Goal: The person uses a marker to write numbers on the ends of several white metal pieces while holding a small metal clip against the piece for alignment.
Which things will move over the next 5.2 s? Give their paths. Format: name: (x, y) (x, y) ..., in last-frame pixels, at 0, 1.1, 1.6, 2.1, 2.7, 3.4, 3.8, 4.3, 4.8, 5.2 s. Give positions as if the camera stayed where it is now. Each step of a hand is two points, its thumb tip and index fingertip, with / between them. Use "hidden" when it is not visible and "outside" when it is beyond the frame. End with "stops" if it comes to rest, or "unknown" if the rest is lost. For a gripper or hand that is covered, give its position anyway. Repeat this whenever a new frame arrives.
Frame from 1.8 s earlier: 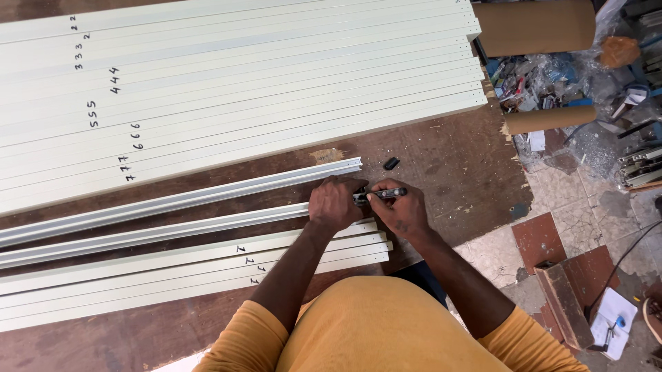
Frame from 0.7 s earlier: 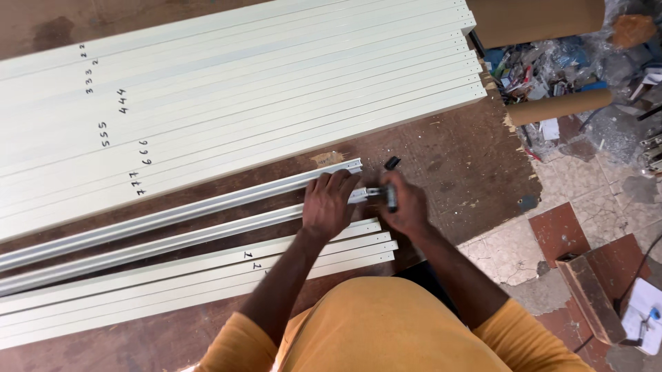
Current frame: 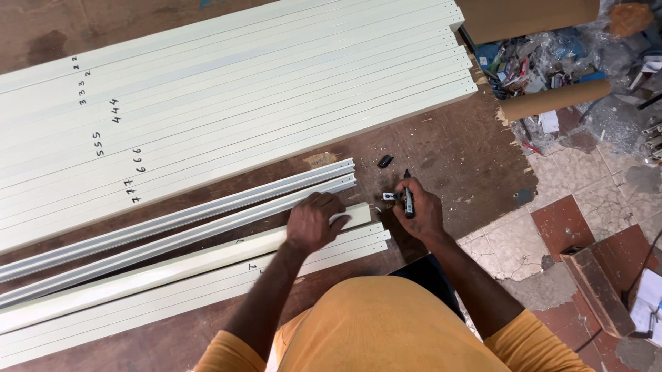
black marker pen: (408, 196) (385, 196) (387, 200) (383, 198) (398, 188) (372, 192) (372, 186) (403, 189) (415, 196) (413, 197)
small metal clip: (391, 196) (370, 198) (367, 199) (367, 198) (355, 199) (352, 199) (352, 199) (387, 184) (399, 191) (397, 192)
long white metal channel: (186, 266) (188, 264) (185, 253) (187, 250) (185, 251) (183, 250) (185, 249) (184, 247) stops
left hand: (345, 214)/(338, 208) (336, 216)/(336, 205) (335, 215)/(334, 201) (336, 213)/(335, 202) (365, 211)/(358, 183) (357, 209)/(353, 185) (361, 210)/(351, 186) (340, 204)/(344, 184) (350, 213)/(335, 206) (343, 235)/(342, 210)
right hand: (398, 204)/(402, 188) (383, 205)/(376, 192) (382, 206)/(374, 194) (380, 205)/(370, 194) (380, 191)/(375, 181) (364, 201)/(360, 189) (358, 192)/(368, 187) (393, 189)/(397, 173) (406, 199)/(411, 182) (403, 201)/(408, 184)

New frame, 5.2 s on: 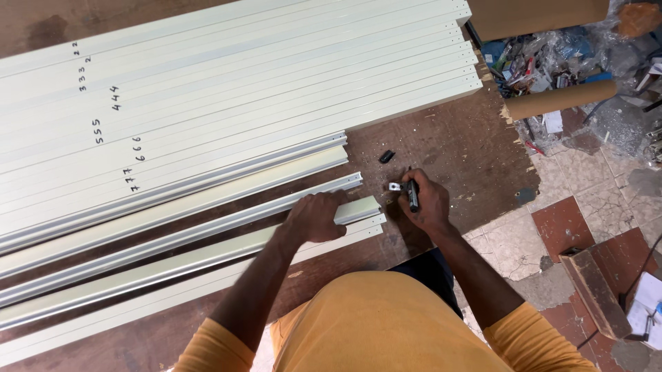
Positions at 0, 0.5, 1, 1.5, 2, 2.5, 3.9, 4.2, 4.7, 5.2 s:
black marker pen: (412, 192) (394, 194) (389, 192) (384, 188) (375, 192) (375, 194) (402, 193) (393, 200) (407, 196) (384, 203)
small metal clip: (396, 187) (376, 194) (358, 196) (357, 197) (357, 199) (358, 196) (385, 194) (378, 202) (366, 203) (364, 206)
long white metal channel: (190, 259) (189, 254) (185, 255) (185, 254) (185, 255) (183, 257) (188, 242) stops
long white metal channel: (194, 280) (194, 280) (194, 280) (194, 280) (194, 280) (194, 280) (192, 267) stops
left hand: (340, 228)/(340, 203) (334, 212)/(336, 201) (364, 207)/(359, 177) (366, 207)/(361, 182) (357, 205)/(357, 184) (351, 209)/(354, 179) (339, 221)/(346, 209) (340, 220)/(347, 204) (369, 215)/(365, 188) (363, 214)/(365, 190)
right hand: (402, 196)/(407, 179) (388, 199)/(386, 181) (379, 197)/(375, 181) (371, 194)/(372, 185) (367, 201)/(362, 189) (368, 199)/(370, 183) (394, 201)/(396, 186) (388, 210)/(385, 193) (390, 197)/(386, 187) (377, 208)/(374, 196)

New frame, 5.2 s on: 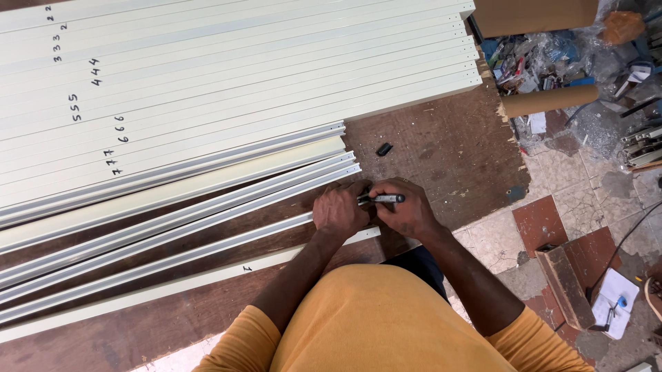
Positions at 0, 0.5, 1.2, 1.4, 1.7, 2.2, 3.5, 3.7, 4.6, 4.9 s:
black marker pen: (386, 198) (380, 196) (421, 189) (424, 194) (408, 202) (398, 209) (386, 216) (386, 212) (384, 217) (428, 196)
small metal clip: (364, 200) (362, 201) (406, 187) (407, 194) (392, 204) (381, 211) (365, 217) (365, 217) (367, 217) (412, 184)
left hand: (363, 209)/(365, 184) (361, 207)/(361, 190) (355, 217)/(363, 197) (354, 232)/(352, 214) (355, 247)/(355, 215) (348, 225)/(353, 214) (368, 226)/(364, 203) (365, 228)/(362, 204) (363, 226)/(365, 197) (323, 215)/(311, 171)
right hand: (378, 203)/(376, 192) (369, 204)/(372, 191) (410, 195)/(418, 182) (411, 202)/(418, 188) (397, 213)/(404, 199) (392, 220)/(393, 204) (378, 221)/(376, 210) (377, 219)/(378, 208) (371, 227)/(378, 205) (415, 199)/(423, 183)

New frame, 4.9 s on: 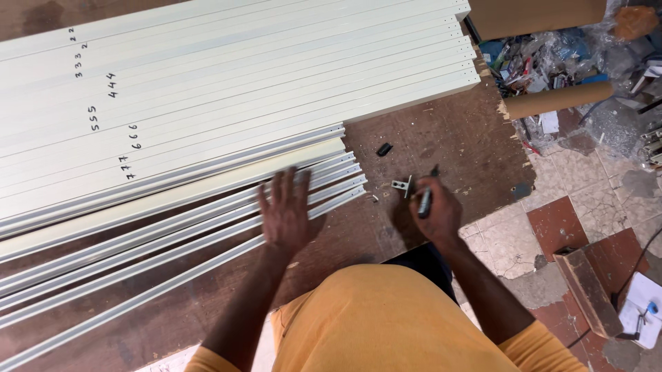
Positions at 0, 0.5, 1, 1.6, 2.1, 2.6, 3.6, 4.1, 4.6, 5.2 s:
black marker pen: (427, 195) (420, 197) (389, 194) (393, 193) (393, 199) (397, 205) (406, 197) (416, 196) (403, 171) (337, 185)
long white metal channel: (172, 176) (172, 176) (172, 176) (172, 176) (172, 176) (177, 186) (184, 200) (180, 207) outside (172, 208)
long white metal channel: (174, 195) (174, 195) (174, 195) (170, 197) (183, 227) (183, 227) (186, 224) (180, 223) outside (170, 223)
long white metal channel: (179, 219) (178, 229) (182, 239) (183, 242) (183, 242) (183, 242) (186, 238) (181, 237) outside (170, 239)
long white metal channel: (182, 232) (183, 242) (186, 248) (189, 253) stops
long white metal channel: (185, 246) (186, 254) (188, 259) stops
left hand: (322, 215)/(309, 172) (317, 224)/(300, 177) (328, 236)/(313, 180) (258, 188)/(253, 170) (283, 187)/(275, 170) (265, 164)/(261, 164) (286, 223)/(274, 166) (250, 233)/(240, 176) (113, 132)/(10, 51) (60, 262)/(108, 205)
right hand: (414, 198)/(422, 182) (405, 198)/(413, 183) (365, 208)/(379, 174) (371, 203)/(384, 175) (368, 210)/(385, 180) (375, 215)/(389, 187) (387, 213)/(395, 180) (394, 209)/(406, 179) (375, 190)/(395, 149) (336, 223)/(322, 173)

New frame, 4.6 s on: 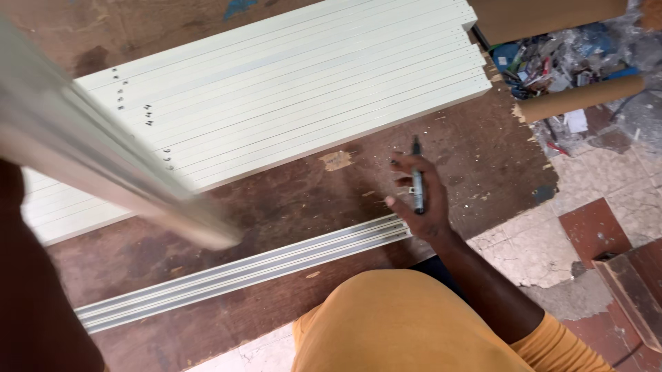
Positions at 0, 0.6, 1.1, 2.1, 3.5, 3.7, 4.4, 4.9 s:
black marker pen: (417, 178) (355, 194) (345, 190) (391, 224) (405, 205) (451, 174) (416, 205) (407, 214)
small metal clip: (413, 190) (413, 190) (413, 190) (413, 190) (413, 190) (429, 196) (393, 222) (379, 232)
long white metal channel: (67, 119) (204, 221) (216, 215) (234, 213) (218, 220) (211, 203) (211, 198) (211, 198)
long white metal channel: (57, 136) (203, 235) (217, 229) (236, 226) (217, 230) (208, 215) stops
long white metal channel: (47, 154) (204, 250) (218, 242) (237, 237) (219, 242) (210, 227) stops
long white metal channel: (238, 263) (238, 263) (238, 263) (225, 256) (220, 253) (212, 239) stops
long white metal channel: (241, 273) (241, 273) (241, 273) (225, 268) (221, 264) (213, 249) stops
long white metal channel: (244, 282) (244, 282) (244, 282) (234, 278) (229, 273) (219, 259) (217, 266) (195, 281)
left hand: (156, 157)/(79, 98) (113, 272)/(151, 221) (308, 280)/(293, 239) (226, 236)/(196, 217) (323, 258)/(328, 186) (312, 248)/(321, 183) (365, 234)/(361, 224) (380, 236)/(379, 223)
right hand: (390, 197)/(407, 157) (356, 231)/(340, 184) (342, 229)/(329, 178) (379, 260)/(370, 215) (386, 222)/(387, 196) (426, 193)/(431, 178) (403, 225)/(401, 212) (391, 241)/(398, 195)

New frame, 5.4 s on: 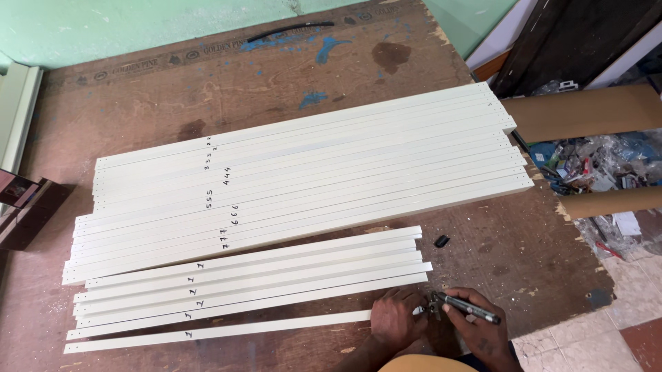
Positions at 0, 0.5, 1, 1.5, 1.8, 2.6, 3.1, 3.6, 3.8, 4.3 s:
black marker pen: (468, 308) (462, 303) (449, 305) (444, 300) (455, 303) (489, 297) (456, 314) (502, 294) (485, 299) (469, 298)
small metal clip: (425, 308) (426, 298) (425, 297) (426, 298) (433, 299) (492, 291) (458, 309) (454, 293) (451, 293) (448, 295)
long white metal channel: (249, 305) (249, 305) (249, 305) (249, 305) (249, 305) (385, 282) (398, 303) (273, 302) (267, 315) (270, 310)
long white metal channel: (246, 328) (267, 310) (270, 308) (268, 309) (272, 311) (285, 322) stops
left hand: (420, 315)/(416, 301) (425, 309)/(420, 289) (428, 303)/(423, 291) (423, 305)/(423, 293) (432, 309)/(429, 295) (409, 289)/(405, 278) (484, 301)/(470, 281) (446, 301)/(441, 291) stops
right hand: (446, 302)/(448, 291) (442, 304)/(445, 297) (441, 307)/(440, 293) (433, 304)/(438, 296) (445, 307)/(446, 288) (476, 297)/(489, 282) (451, 326)/(452, 297) (474, 291)/(473, 285) (465, 298)/(468, 293) (461, 302)/(463, 289)

